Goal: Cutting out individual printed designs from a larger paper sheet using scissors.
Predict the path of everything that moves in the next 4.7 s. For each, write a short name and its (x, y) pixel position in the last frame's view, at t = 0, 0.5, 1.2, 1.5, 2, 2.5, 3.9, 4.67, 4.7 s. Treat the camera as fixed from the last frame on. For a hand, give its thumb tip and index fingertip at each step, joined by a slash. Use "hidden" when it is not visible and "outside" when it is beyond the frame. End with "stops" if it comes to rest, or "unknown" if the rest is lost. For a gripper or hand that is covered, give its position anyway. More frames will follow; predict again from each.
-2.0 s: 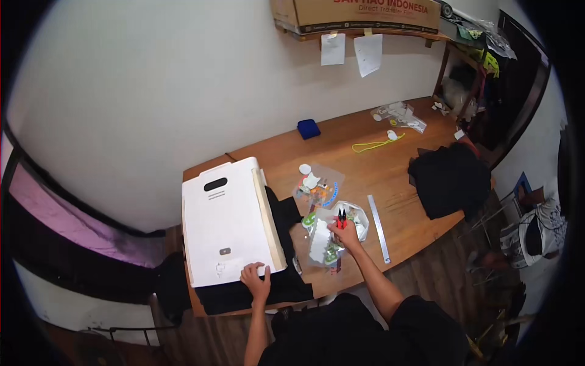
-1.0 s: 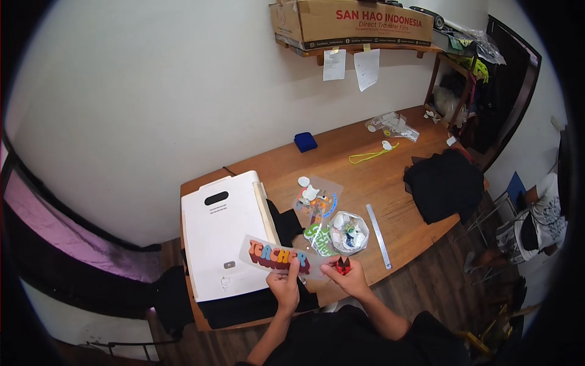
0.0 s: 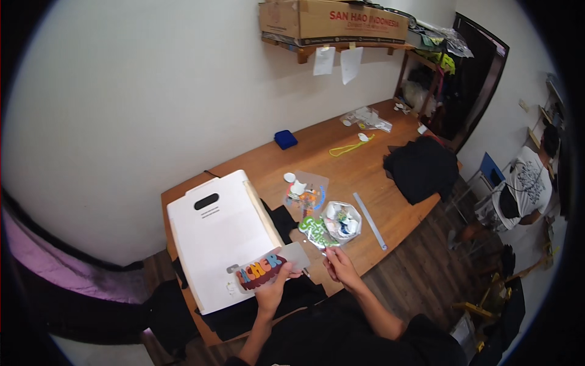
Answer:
red thread snips: (328, 257) (328, 249) (339, 227) (355, 221) (361, 229) (364, 230) (348, 246) stops
TEACHER printed transfer sheet: (272, 267) (283, 262) (298, 254) (299, 246) (299, 247) (300, 248) (300, 259) stops
right hand: (325, 250)/(319, 251) (323, 237)/(319, 243) (338, 228)/(332, 233) (355, 224)/(344, 226) (360, 233)/(351, 233) (353, 236)/(357, 224) (343, 253)/(338, 247) stops

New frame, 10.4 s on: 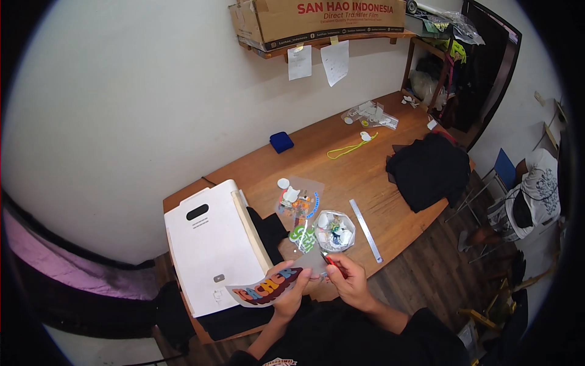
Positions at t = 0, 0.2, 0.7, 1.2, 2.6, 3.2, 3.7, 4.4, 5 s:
red thread snips: (330, 261) (330, 260) (331, 259) (332, 258) (311, 269) (325, 265) (337, 264) (318, 272) (320, 276)
TEACHER printed transfer sheet: (279, 281) (279, 280) (281, 279) (282, 279) (255, 276) (263, 277) (275, 279) (266, 291) (270, 294)
left hand: (303, 273)/(285, 261) (303, 273)/(286, 260) (307, 272)/(287, 258) (302, 272)/(284, 259) (273, 275)/(258, 261) (281, 273)/(265, 260) (293, 276)/(276, 261) (288, 285)/(267, 271) (291, 286)/(270, 273)
right hand: (323, 268)/(320, 260) (323, 267)/(320, 260) (324, 265)/(321, 259) (324, 263)/(321, 258) (307, 272)/(301, 268) (320, 271)/(313, 265) (333, 271)/(326, 261) (314, 280)/(309, 269) (315, 285)/(311, 273)

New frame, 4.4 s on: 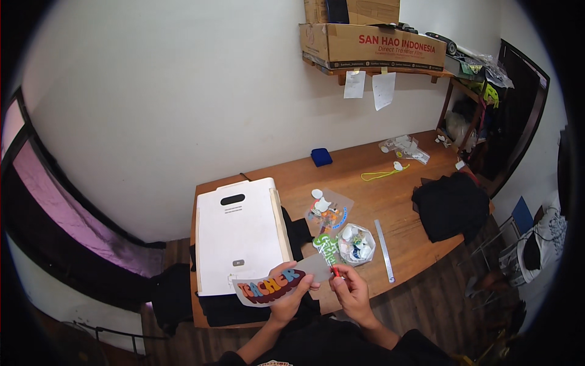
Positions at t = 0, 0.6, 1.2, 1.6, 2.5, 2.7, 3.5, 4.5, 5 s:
red thread snips: (335, 273) (336, 277) (340, 279) (340, 279) (339, 279) (337, 278) (336, 277) (343, 272) (338, 285)

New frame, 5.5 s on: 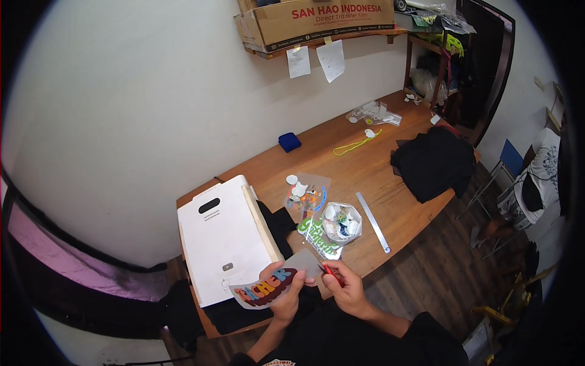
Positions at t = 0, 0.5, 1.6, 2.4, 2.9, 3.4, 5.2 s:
red thread snips: (328, 270) (326, 271) (325, 269) (325, 268) (327, 265) (328, 264) (330, 254)
TEACHER printed transfer sheet: (275, 280) (273, 280) (272, 281) hidden hidden (280, 280) (284, 271)
right hand: (320, 278)/(319, 266) (319, 278)/(317, 267) (319, 273)/(316, 263) (320, 273)/(318, 264) (320, 273)/(319, 263) (323, 270)/(321, 261) (321, 258)/(320, 251)

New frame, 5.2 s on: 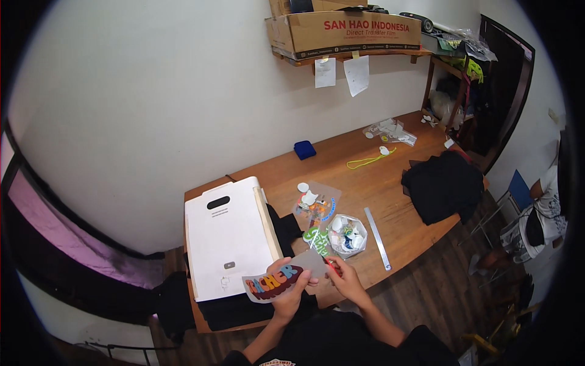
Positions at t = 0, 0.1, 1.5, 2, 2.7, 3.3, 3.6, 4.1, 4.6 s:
right hand: (322, 267)/(322, 261) (323, 266)/(321, 260) (328, 273)/(326, 262) (330, 271)/(328, 260) (327, 283)/(326, 270) (326, 280)/(325, 269) (327, 275)/(327, 265) stops

